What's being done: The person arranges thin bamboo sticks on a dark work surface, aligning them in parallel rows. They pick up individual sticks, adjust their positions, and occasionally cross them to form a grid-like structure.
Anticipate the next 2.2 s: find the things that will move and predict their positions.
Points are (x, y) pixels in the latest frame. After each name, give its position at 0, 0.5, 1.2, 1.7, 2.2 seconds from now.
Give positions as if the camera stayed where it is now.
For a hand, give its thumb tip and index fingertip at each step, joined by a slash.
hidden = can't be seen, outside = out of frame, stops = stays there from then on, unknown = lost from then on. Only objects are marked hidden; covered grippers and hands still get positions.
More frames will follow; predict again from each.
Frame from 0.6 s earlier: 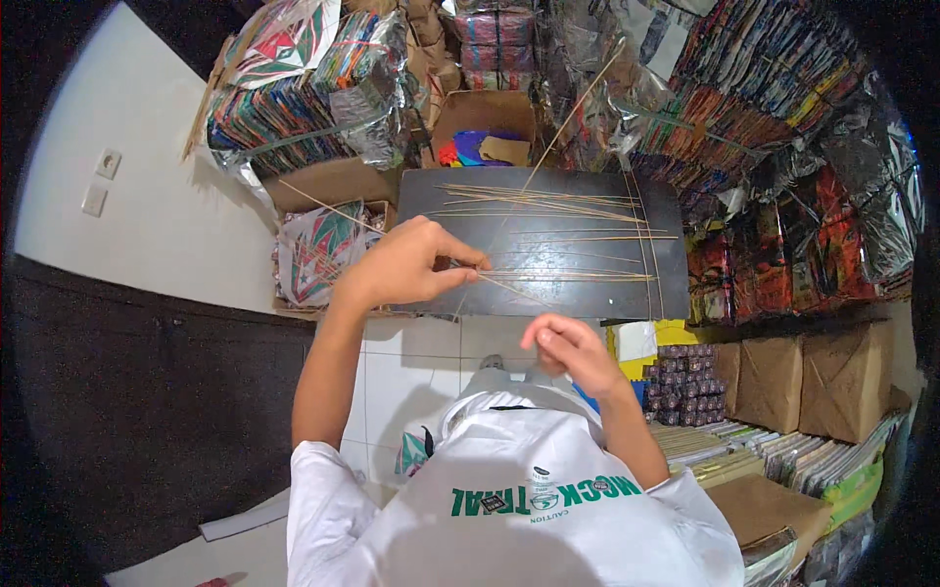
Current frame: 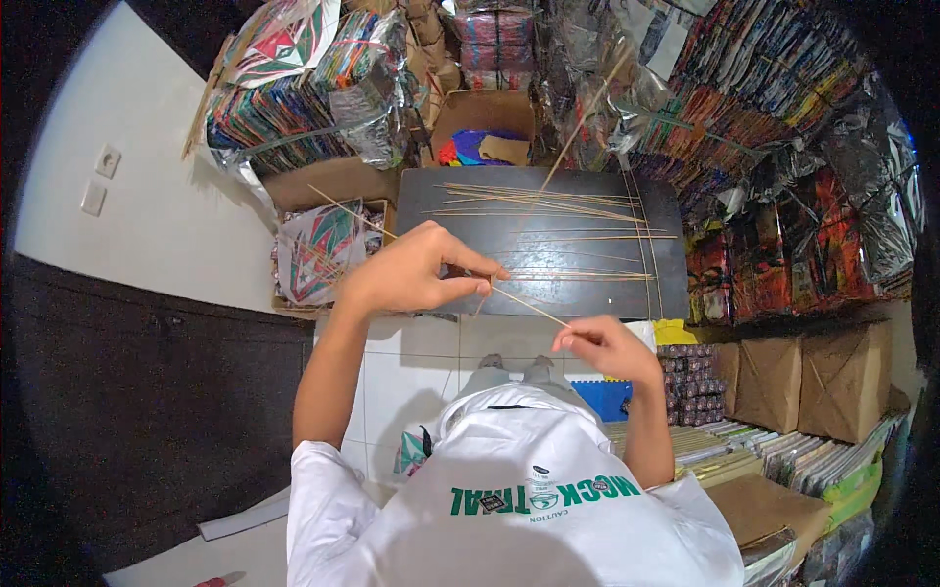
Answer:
crossed thin bamboo sticks: (488, 283) (514, 282) (525, 274) (489, 263) (458, 294)
left hand: (486, 292)/(502, 277) (503, 292)/(525, 274) (515, 290)/(515, 278) (487, 269)/(490, 263) (454, 301)/(454, 296)
right hand: (566, 343)/(558, 338) (518, 307)/(515, 288) (538, 286)/(535, 281) (511, 311)/(499, 310) (536, 313)/(524, 317)

